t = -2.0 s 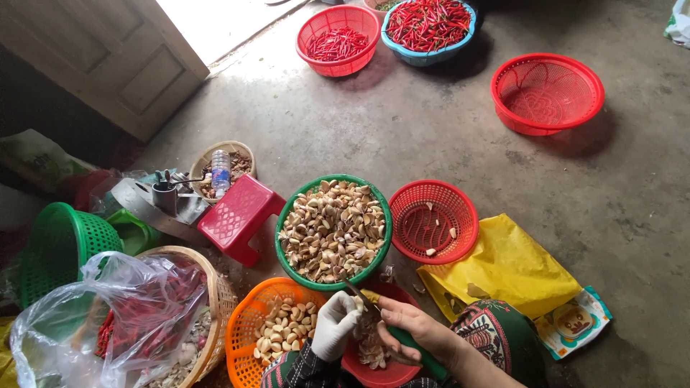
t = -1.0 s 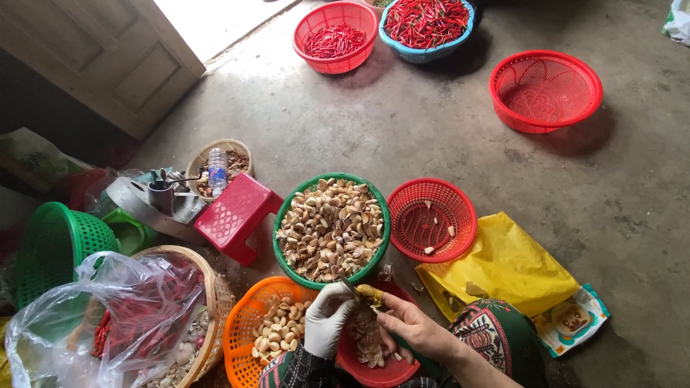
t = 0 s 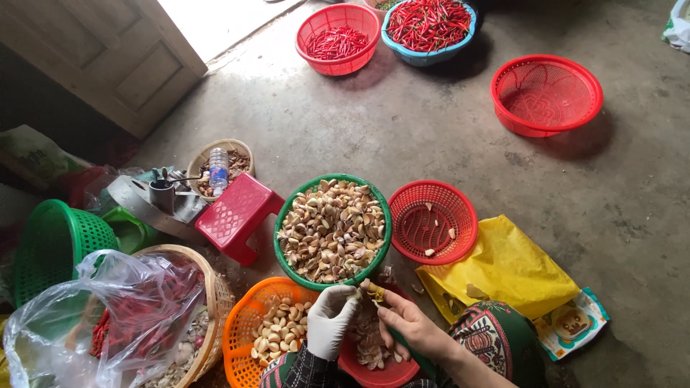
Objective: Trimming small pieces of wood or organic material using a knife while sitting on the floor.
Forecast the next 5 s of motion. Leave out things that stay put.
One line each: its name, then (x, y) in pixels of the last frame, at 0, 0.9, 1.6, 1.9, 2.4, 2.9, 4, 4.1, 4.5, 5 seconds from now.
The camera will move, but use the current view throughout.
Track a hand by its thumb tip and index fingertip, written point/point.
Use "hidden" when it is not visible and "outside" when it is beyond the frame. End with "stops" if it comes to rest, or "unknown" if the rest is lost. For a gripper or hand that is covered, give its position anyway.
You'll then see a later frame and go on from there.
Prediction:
green-handled knife: (388, 323) (404, 329) (392, 312) (387, 305) (379, 294) (402, 290) (383, 286) (380, 285) (411, 286) (384, 289)
garlic clove: hidden hidden hidden hidden hidden (366, 259) (364, 272) stops
left hand: (356, 302)/(352, 291) (335, 284)/(341, 272) (341, 216)/(344, 203) (332, 208)/(331, 206) (331, 210)/(329, 209) (362, 261)/(363, 251) (362, 284)/(359, 266) (361, 281)/(360, 265) (359, 278)/(357, 266) (364, 281)/(361, 270)
right hand: (381, 310)/(364, 287) (397, 318)/(375, 294) (445, 325)/(430, 265) (442, 305)/(430, 286) (380, 305)/(365, 269) (398, 280)/(384, 250) (385, 293)/(370, 264) (384, 293)/(370, 265) (402, 270)/(388, 248) (384, 288)/(368, 262)

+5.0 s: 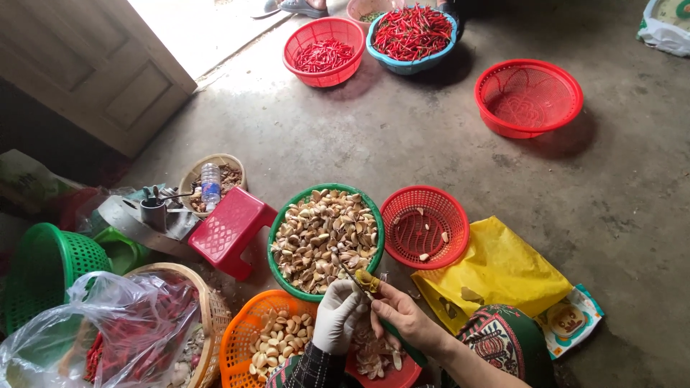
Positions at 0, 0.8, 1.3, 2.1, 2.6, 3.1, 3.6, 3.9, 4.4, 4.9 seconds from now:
green-handled knife: (375, 305) (374, 307) (371, 309) (385, 327) (359, 338) (386, 306) (364, 307) (365, 309) (366, 312) (385, 312)
garlic clove: hidden hidden hidden hidden hidden (320, 237) (348, 295) (348, 295) (342, 292) (342, 288)
left hand: (356, 297)/(353, 285) (358, 297)/(352, 286) (355, 306)/(349, 291) (315, 302)/(317, 289) (320, 246)/(322, 242) (322, 244)/(320, 235) (339, 296)/(340, 284) (339, 296)/(339, 284) (339, 298)/(336, 280) (338, 297)/(344, 280)
right hand: (375, 304)/(358, 278) (375, 305)/(358, 283) (375, 311)/(357, 285) (382, 319)/(358, 296) (366, 343)/(350, 340) (376, 302)/(364, 271) (368, 316)/(351, 287) (368, 316)/(351, 288) (369, 314)/(351, 290) (376, 298)/(362, 271)

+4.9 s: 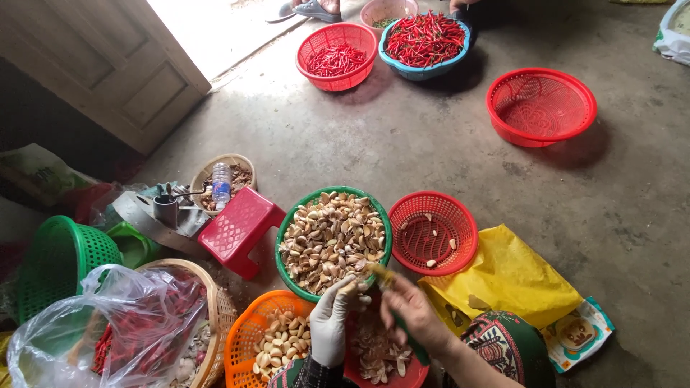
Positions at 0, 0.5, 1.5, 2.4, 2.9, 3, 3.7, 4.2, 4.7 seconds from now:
green-handled knife: (394, 310) (383, 316) (400, 309) (364, 319) (359, 315) (358, 311) (366, 296) (370, 293) (365, 299)
garlic clove: hidden hidden hidden hidden hidden hidden (340, 228) (350, 282) (352, 295)
left hand: (347, 294)/(353, 277) (344, 295)/(345, 288) (348, 301)/(341, 271) (328, 316)/(327, 303) (314, 241)/(316, 238) (325, 238)/(326, 237) (342, 234)/(341, 227) (354, 284)/(352, 267) (351, 300)/(353, 279)
right hand: (385, 296)/(371, 269) (380, 308)/(362, 286) (391, 299)/(375, 267) (369, 332)/(350, 297) (367, 327)/(349, 296) (367, 325)/(349, 294) (372, 310)/(357, 277) (371, 300)/(357, 273) (370, 312)/(355, 286)

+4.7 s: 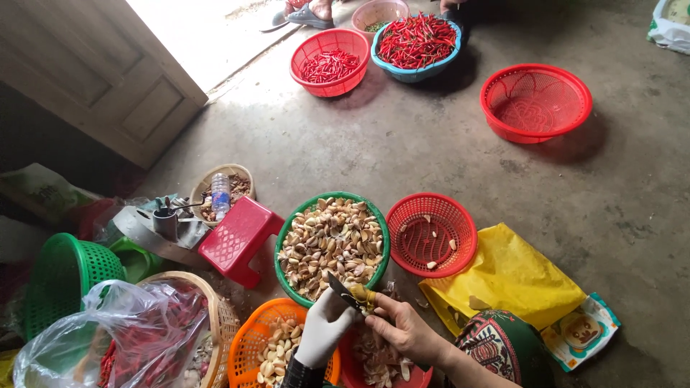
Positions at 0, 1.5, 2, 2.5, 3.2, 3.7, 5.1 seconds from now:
green-handled knife: (364, 309) (398, 311) (358, 343) (365, 327) (363, 326) (386, 301) (371, 318)
garlic clove: hidden hidden hidden hidden hidden (350, 254) (335, 302)
left hand: (351, 310)/(352, 288) (339, 301)/(342, 281) (323, 261)/(325, 256) (346, 229)/(347, 227) (353, 226)/(349, 232) (351, 262)/(352, 251) (331, 312)/(329, 301)
right hand: (369, 322)/(354, 296) (395, 302)/(374, 274) (368, 349)/(343, 332) (373, 337)/(351, 319) (370, 335)/(348, 314) (382, 299)/(375, 264) (372, 326)/(353, 301)

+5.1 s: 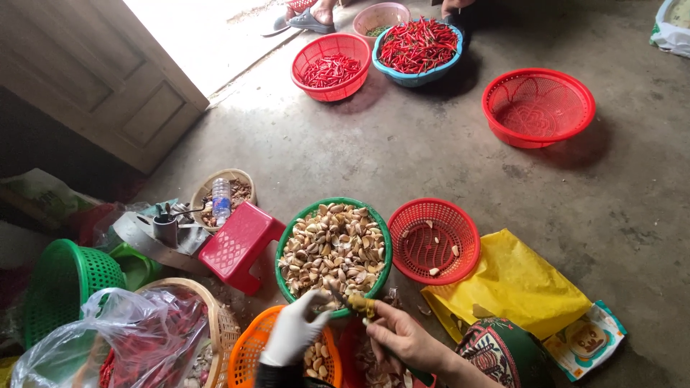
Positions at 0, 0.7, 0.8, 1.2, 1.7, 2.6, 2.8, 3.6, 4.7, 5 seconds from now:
green-handled knife: (369, 321) (363, 316) (359, 317) (358, 314) (366, 302) (385, 305) (375, 305) (362, 291) (325, 322) (326, 319)
garlic clove: hidden hidden hidden (313, 246) (320, 269) hidden hidden hidden hidden hidden
garlic clove: hidden hidden hidden hidden hidden hidden hidden (340, 302) (299, 313) (307, 308)
left hand: (329, 315)/(327, 304) (307, 232)/(306, 231) (309, 241)/(309, 232) (312, 250)/(314, 248) (316, 272)/(314, 262) (297, 295)/(300, 285) (317, 271)/(318, 264) (335, 309)/(335, 301) (305, 323)/(300, 302) (310, 318)/(303, 300)
right hand: (369, 329)/(351, 304) (364, 326)/(345, 301) (364, 327)/(345, 302) (363, 325)/(345, 300) (364, 308)/(357, 278) (379, 302)/(371, 266) (372, 306)/(361, 276) (344, 310)/(350, 251) (327, 328)/(313, 310) (326, 323)/(314, 306)

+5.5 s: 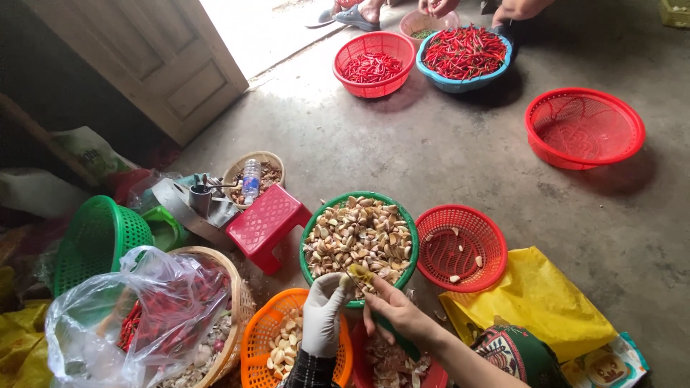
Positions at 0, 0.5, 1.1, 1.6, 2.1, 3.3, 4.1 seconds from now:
green-handled knife: (376, 308) (380, 306) (390, 296) (390, 325) (377, 349) (387, 302) (388, 300)
left hand: (343, 286)/(340, 277) (347, 292)/(352, 281) (346, 291)/(353, 277) (312, 306)/(317, 295) (359, 276)/(361, 273) (368, 297)/(367, 277) (368, 289)/(362, 279)
right hand: (369, 294)/(355, 275) (374, 295)/(360, 287) (382, 282)/(369, 261) (400, 332)/(370, 310) (386, 354)/(360, 333) (389, 308)/(374, 287) (389, 306)/(378, 290)

